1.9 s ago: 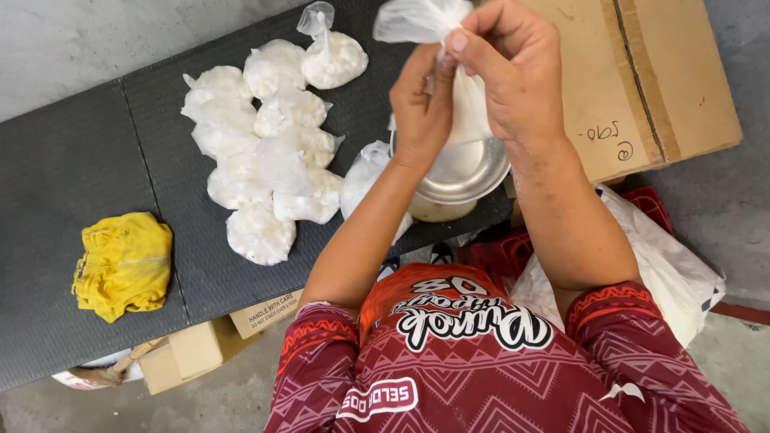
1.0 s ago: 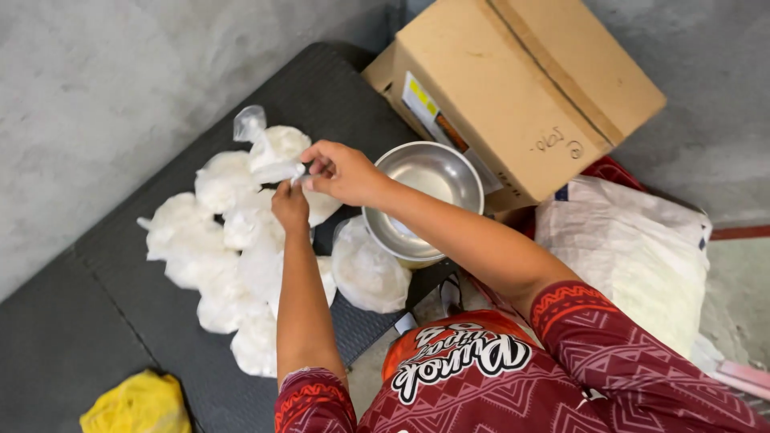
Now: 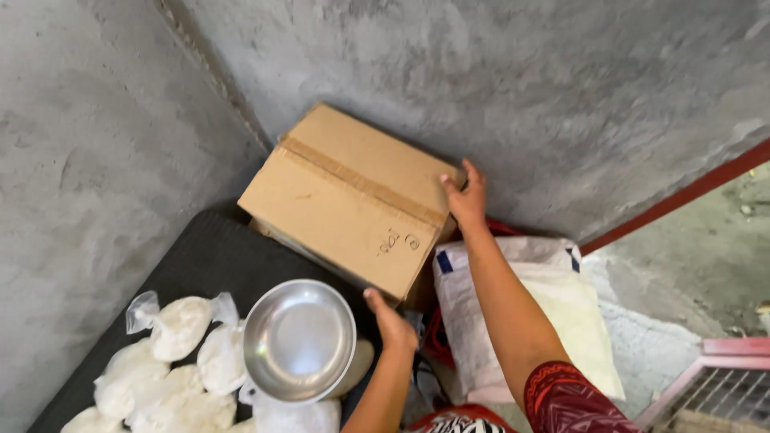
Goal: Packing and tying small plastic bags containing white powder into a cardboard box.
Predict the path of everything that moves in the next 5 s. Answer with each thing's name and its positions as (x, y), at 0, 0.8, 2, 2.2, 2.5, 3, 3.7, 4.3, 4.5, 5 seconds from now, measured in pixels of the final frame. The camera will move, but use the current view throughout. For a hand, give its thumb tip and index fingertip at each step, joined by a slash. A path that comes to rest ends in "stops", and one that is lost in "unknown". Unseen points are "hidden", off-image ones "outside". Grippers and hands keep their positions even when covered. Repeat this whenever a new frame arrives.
cardboard box marked 590: (355, 202) (361, 169) outside outside outside outside outside outside outside outside
left hand: (369, 290)/(372, 283) (380, 255)/(398, 242) outside outside outside outside outside outside outside outside
right hand: (444, 176)/(465, 159) (452, 121)/(457, 102) outside outside outside outside outside outside outside outside

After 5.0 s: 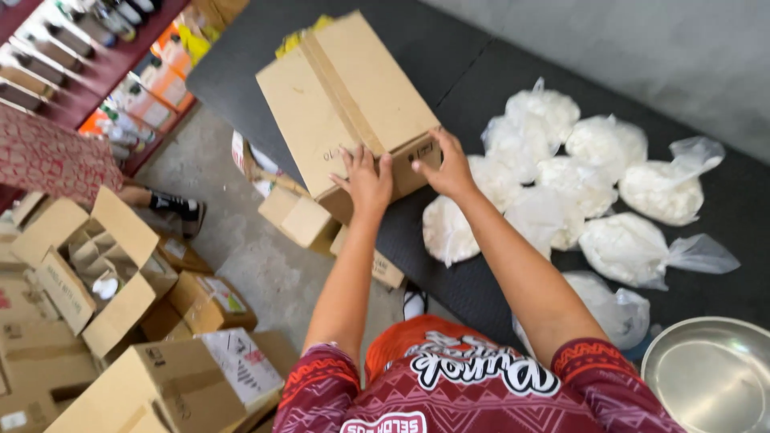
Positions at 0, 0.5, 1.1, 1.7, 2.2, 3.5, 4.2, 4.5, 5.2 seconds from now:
cardboard box marked 590: (351, 120) (368, 153) (364, 149) (365, 146) (388, 171) (381, 159) (393, 163) (393, 164) (396, 140)
left hand: (387, 158)/(369, 149) (455, 154)/(437, 126) (436, 193)/(422, 178) (418, 197)/(408, 194) (349, 258)/(332, 248) (440, 251)/(430, 223) (420, 240)/(411, 214) (413, 176)/(390, 159) (359, 84)/(334, 33)
right hand: (416, 162)/(433, 127) (441, 174)/(457, 125) (445, 178)/(451, 134) (429, 183)/(442, 135) (497, 148)/(502, 149) (430, 148)/(442, 88) (455, 225)/(441, 198) (439, 245)/(425, 202) (430, 228)/(420, 194)

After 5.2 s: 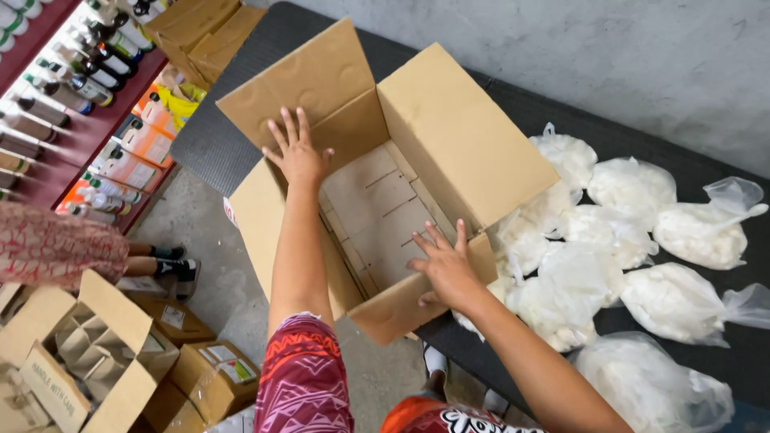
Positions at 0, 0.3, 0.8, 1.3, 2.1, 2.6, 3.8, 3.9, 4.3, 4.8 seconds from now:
cardboard box marked 590: (379, 198) (374, 202) (375, 177) (362, 208) stops
knotted bag of white powder: (556, 313) (556, 313) (556, 313) (556, 313) (556, 313) (556, 313) (556, 313) (556, 313) (565, 319) (574, 368)
large translucent plastic bag: (650, 387) (650, 387) (650, 387) (650, 387) (635, 396) (613, 392) (682, 369) (692, 364) stops
left hand: (331, 149)/(297, 103) (331, 154)/(303, 117) (501, 275)/(480, 224) (581, 377)/(587, 352) (601, 420)/(609, 370) outside/(661, 420) outside/(731, 415) (651, 425)/(668, 400) (566, 346)/(563, 326) (578, 388)/(570, 383)
right hand: (426, 307)/(411, 269) (424, 308)/(403, 266) (460, 340)/(480, 286) (601, 414)/(625, 380) outside/(617, 407) outside outside outside outside (563, 408)/(588, 370)

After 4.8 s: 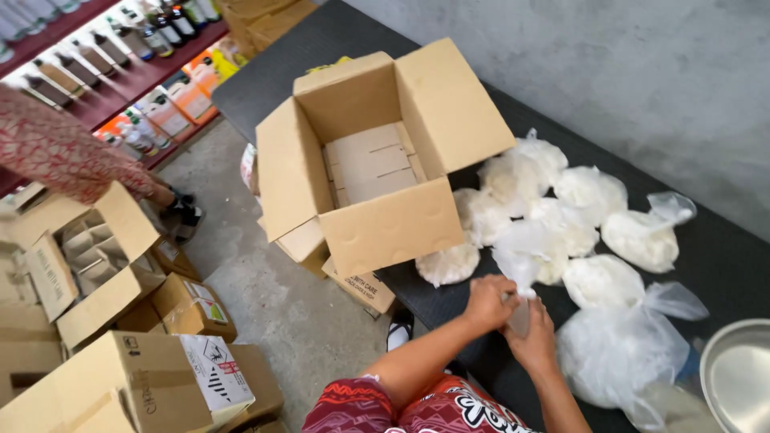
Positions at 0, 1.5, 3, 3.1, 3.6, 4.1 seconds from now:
knotted bag of white powder: (520, 295) (396, 135) (384, 146) (384, 146) (390, 139) (383, 110)
left hand: (519, 298)/(513, 296) (400, 127)/(397, 122) (387, 138)/(381, 141) (387, 139)/(381, 142) (386, 129)/(380, 131) (387, 107)/(381, 110)
right hand: (504, 325)/(530, 295) (402, 154)/(401, 133) (394, 142)/(393, 140) (393, 143)/(392, 141) (394, 131)/(394, 133) (389, 114)/(389, 104)

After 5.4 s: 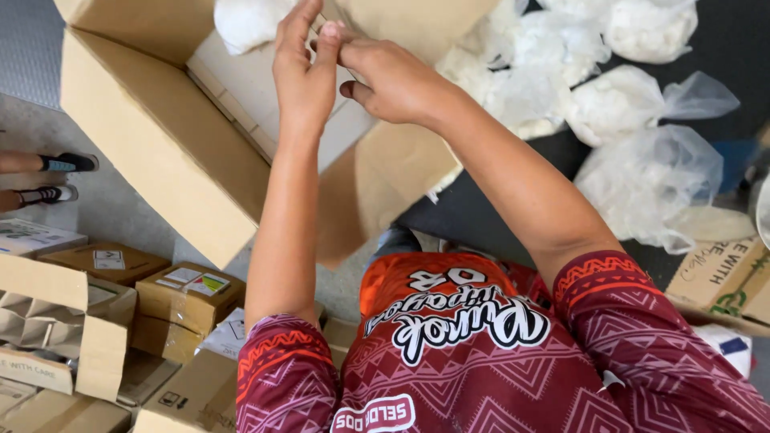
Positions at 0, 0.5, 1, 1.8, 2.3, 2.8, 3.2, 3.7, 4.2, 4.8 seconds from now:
small bag of white powder: (445, 183) (441, 157) (436, 130) (492, 178) (495, 186) (482, 187) (489, 188) (488, 181) (489, 188) (492, 196)
left hand: (329, 29)/outside (488, 151)/(487, 124) (434, 164)/(416, 146) (527, 200)/(526, 198) (525, 199)/(529, 196) (481, 192)/(480, 189) (513, 228)/(504, 176) (484, 213)/(507, 175) (504, 218)/(509, 184) (518, 210)/(520, 201)
right hand: (348, 90)/(328, 56) (495, 182)/(482, 164) (461, 216)/(458, 176) (526, 228)/(528, 216) (558, 221)/(553, 223) (566, 215)/(560, 220) (534, 231)/(542, 187) (526, 226)/(523, 185) (535, 222)/(533, 197) (536, 211)/(537, 200)

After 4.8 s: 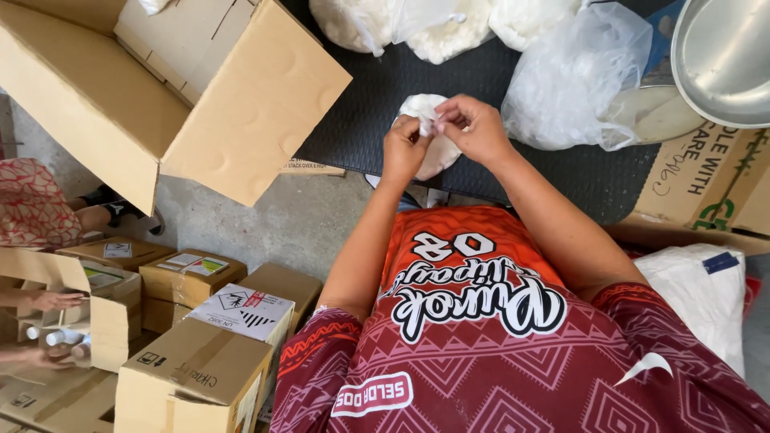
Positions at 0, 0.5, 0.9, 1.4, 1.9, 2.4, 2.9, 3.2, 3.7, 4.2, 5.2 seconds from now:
left hand: (431, 133)/(430, 123) (424, 120)/(421, 125) (433, 121)/(427, 119) (432, 123)/(434, 103) (414, 124)/(416, 123) (427, 124)/(427, 123) (429, 126)/(426, 125) (433, 129)/(425, 130) (428, 125)/(427, 123) (427, 124)/(432, 130) (422, 141)/(400, 109)
right hand: (439, 126)/(438, 115) (431, 128)/(427, 121) (430, 122)/(433, 119) (433, 124)/(433, 130) (438, 111)/(436, 116) (432, 128)/(443, 116) (435, 127)/(430, 122) (436, 128)/(432, 126) (439, 134)/(438, 122) (432, 140)/(439, 131) (443, 143)/(440, 123)

